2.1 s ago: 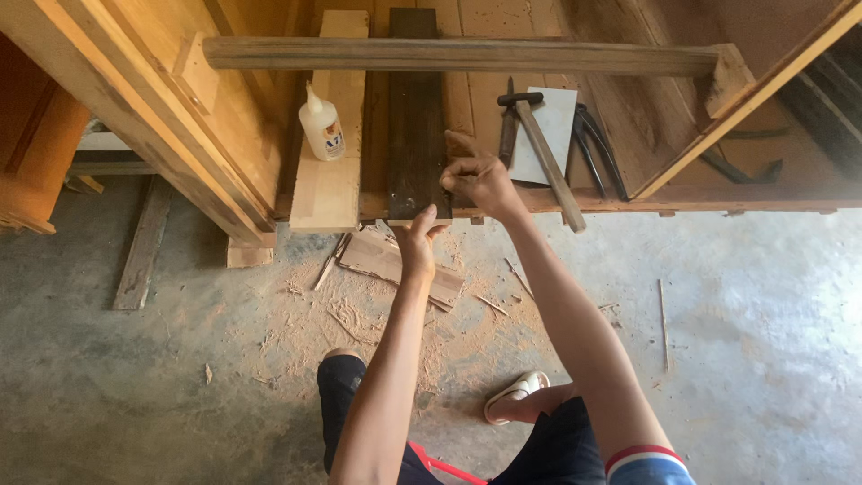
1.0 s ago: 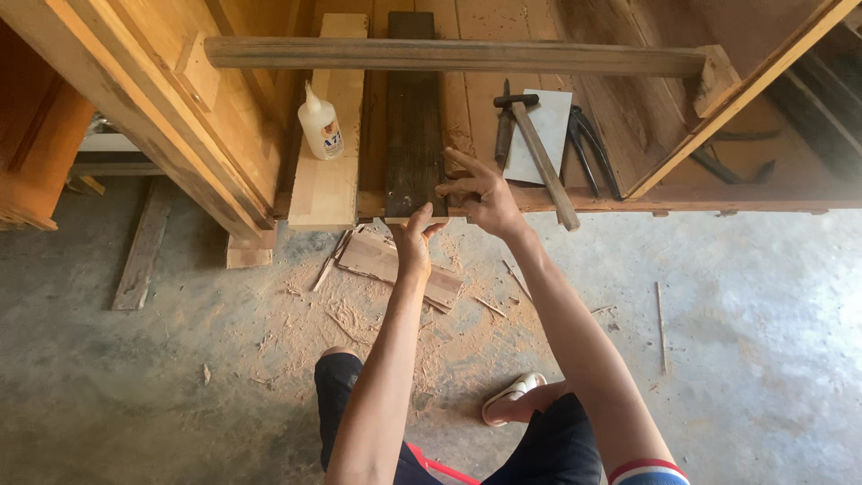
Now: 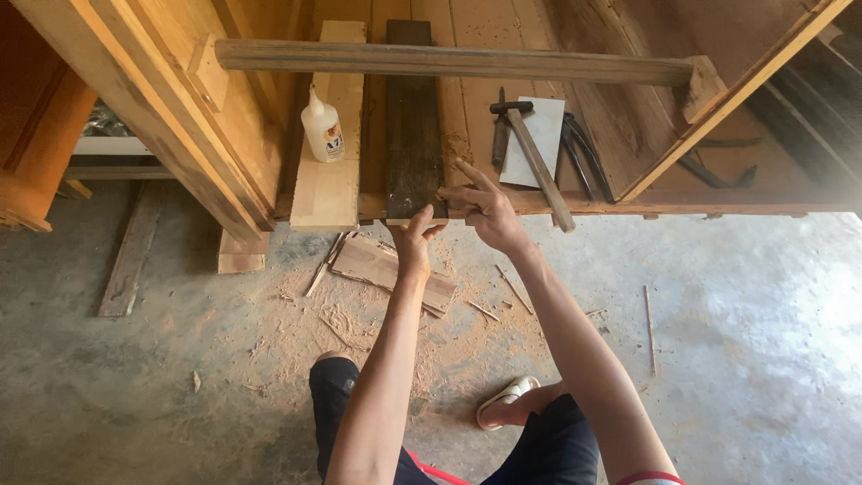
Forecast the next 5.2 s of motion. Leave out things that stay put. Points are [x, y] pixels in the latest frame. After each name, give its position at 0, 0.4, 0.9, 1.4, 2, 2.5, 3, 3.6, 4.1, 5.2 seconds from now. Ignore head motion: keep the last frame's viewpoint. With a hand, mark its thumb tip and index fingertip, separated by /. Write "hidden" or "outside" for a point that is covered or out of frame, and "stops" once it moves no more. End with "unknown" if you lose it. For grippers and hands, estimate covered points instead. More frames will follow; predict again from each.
right hand: [470, 211]/[439, 192] [473, 211]/[437, 194] [479, 215]/[437, 207] [471, 203]/[431, 181] [478, 208]/[430, 195] [481, 220]/[441, 194] [474, 156]/[468, 171] [458, 157]/[457, 152] [440, 187]/[441, 189] [462, 200]/[431, 191]

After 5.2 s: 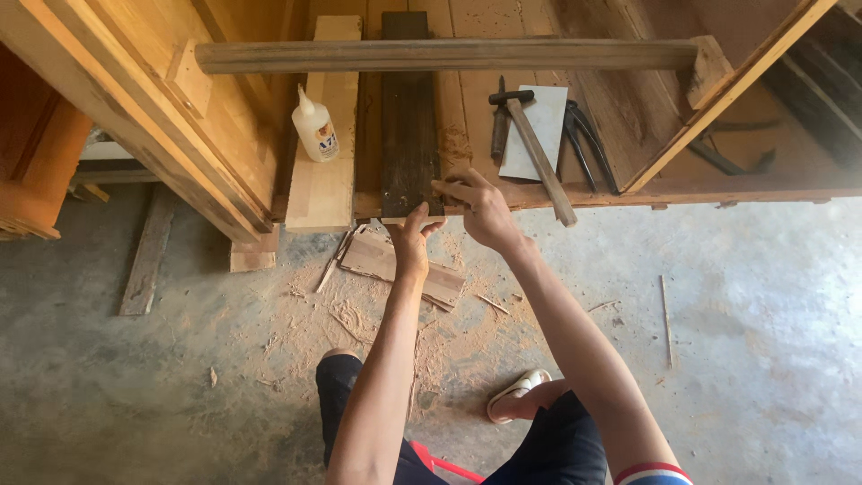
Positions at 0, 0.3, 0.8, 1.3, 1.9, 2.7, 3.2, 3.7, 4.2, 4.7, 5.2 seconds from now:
wooden plank with one dark face and one pale face: [409, 116] [408, 117] [408, 117] [407, 115] [406, 114] [405, 116] [395, 112] stops
left hand: [427, 199]/[403, 192] [429, 200]/[404, 192] [430, 199]/[397, 190] [434, 201]/[398, 188] [435, 199]/[391, 185] [431, 211]/[398, 198] [426, 202]/[383, 187] [424, 195]/[380, 182] stops
right hand: [464, 195]/[432, 186] [463, 197]/[426, 191] [468, 210]/[429, 186] [472, 218]/[435, 193] [464, 220]/[416, 191] [450, 152]/[454, 149] [396, 182]/[398, 177] [388, 188]/[388, 187] [401, 212]/[384, 194] [405, 210]/[383, 180] [412, 209]/[379, 181]

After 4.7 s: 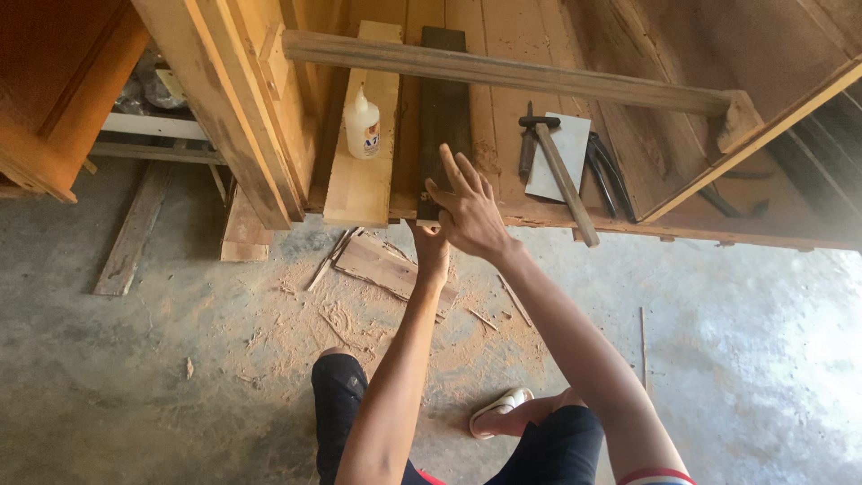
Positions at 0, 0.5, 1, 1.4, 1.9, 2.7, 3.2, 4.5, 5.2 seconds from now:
right hand: [445, 218]/[425, 187] [454, 218]/[422, 187] [448, 220]/[423, 187] [444, 221]/[418, 186] [447, 224]/[415, 193] [452, 229]/[425, 203] [443, 224]/[424, 193] [450, 198]/[425, 167] [453, 192]/[454, 168]

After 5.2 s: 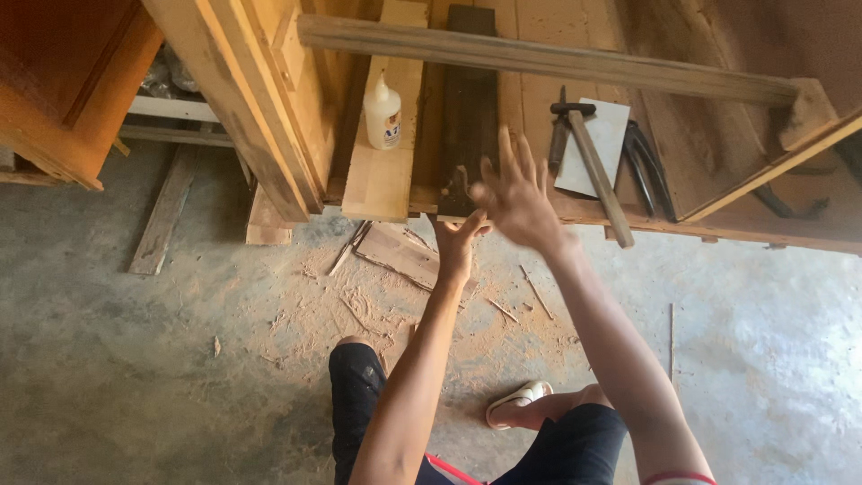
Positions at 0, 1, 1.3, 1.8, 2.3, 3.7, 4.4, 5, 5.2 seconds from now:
white plastic glue bottle: [382, 116] [382, 116] [450, 111] [562, 199] [563, 213] [553, 203] [555, 198] [517, 194] [513, 193]
wooden plank with one dark face and one pale face: [470, 112] [463, 111] [459, 149] [469, 117] [468, 114] [466, 113] [468, 111] [479, 117] [477, 116]
left hand: [489, 207]/[448, 183] [490, 222]/[439, 191] [482, 210]/[451, 195] [476, 220]/[447, 204] [468, 218]/[443, 204] [469, 211]/[442, 198] [473, 212]/[444, 200] [496, 208]/[449, 186] [497, 211]/[448, 188]
right hand: [477, 191]/[479, 164] [360, 156]/[397, 106] [430, 128]/[454, 99] [572, 188]/[569, 188] [574, 197]/[567, 208] [560, 181]/[555, 201] [565, 175]/[558, 196] [524, 169]/[522, 189] [516, 170]/[517, 190]

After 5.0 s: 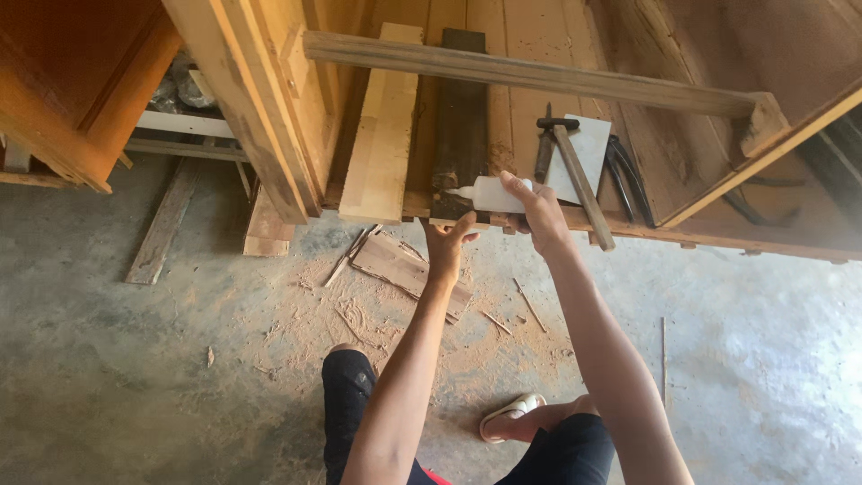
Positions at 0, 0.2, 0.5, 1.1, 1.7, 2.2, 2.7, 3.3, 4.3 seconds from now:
white plastic glue bottle: [497, 195] [492, 194] [486, 193] [541, 149] [530, 117] stops
wooden plank with one dark face and one pale face: [462, 125] [460, 124] [460, 124] [460, 126] [458, 129] [460, 129] [464, 122] [470, 126] [471, 108]
left hand: [478, 209]/[436, 190] [479, 212]/[435, 192] [477, 215]/[433, 196] [478, 212]/[436, 194] [464, 231]/[440, 218] [467, 230]/[446, 219] [465, 205]/[432, 219] [452, 222]/[439, 238] [489, 120]/[468, 111]
right hand: [503, 173]/[503, 192] [495, 173]/[497, 192] [485, 172]/[492, 189] [532, 151]/[546, 141] [508, 126]/[541, 114] [531, 137]/[563, 113] [522, 199]/[523, 198] [517, 201]/[520, 201] [513, 203]/[510, 200]

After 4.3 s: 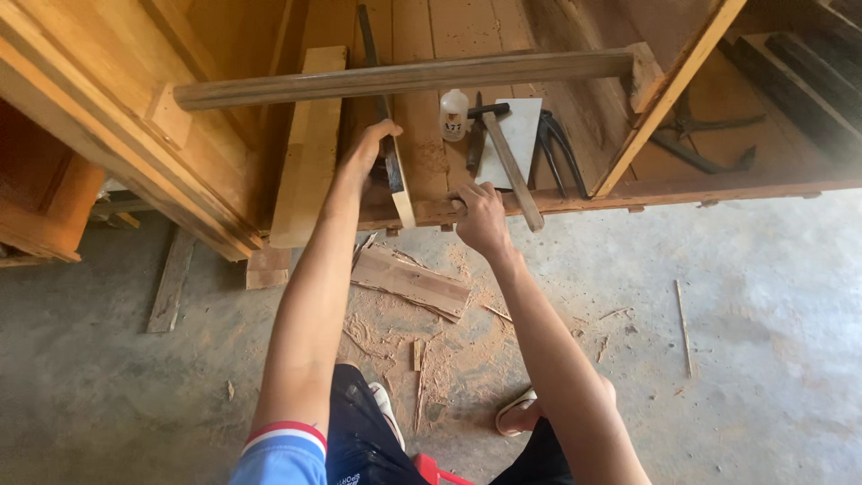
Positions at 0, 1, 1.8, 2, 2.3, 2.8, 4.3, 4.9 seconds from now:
wooden plank with one dark face and one pale face: [385, 121] [400, 132] [382, 136] stops
left hand: [404, 129]/[393, 122] [386, 164]/[385, 157] [372, 169]/[350, 147] [392, 151]/[398, 129] [436, 154]/[431, 155] [428, 160]/[428, 158] [422, 236]/[417, 205] [421, 240]/[413, 193]
right hand: [453, 202]/[450, 200] [457, 201]/[461, 206] [457, 200]/[459, 202] [461, 189]/[462, 193] [473, 187]/[469, 183] stops

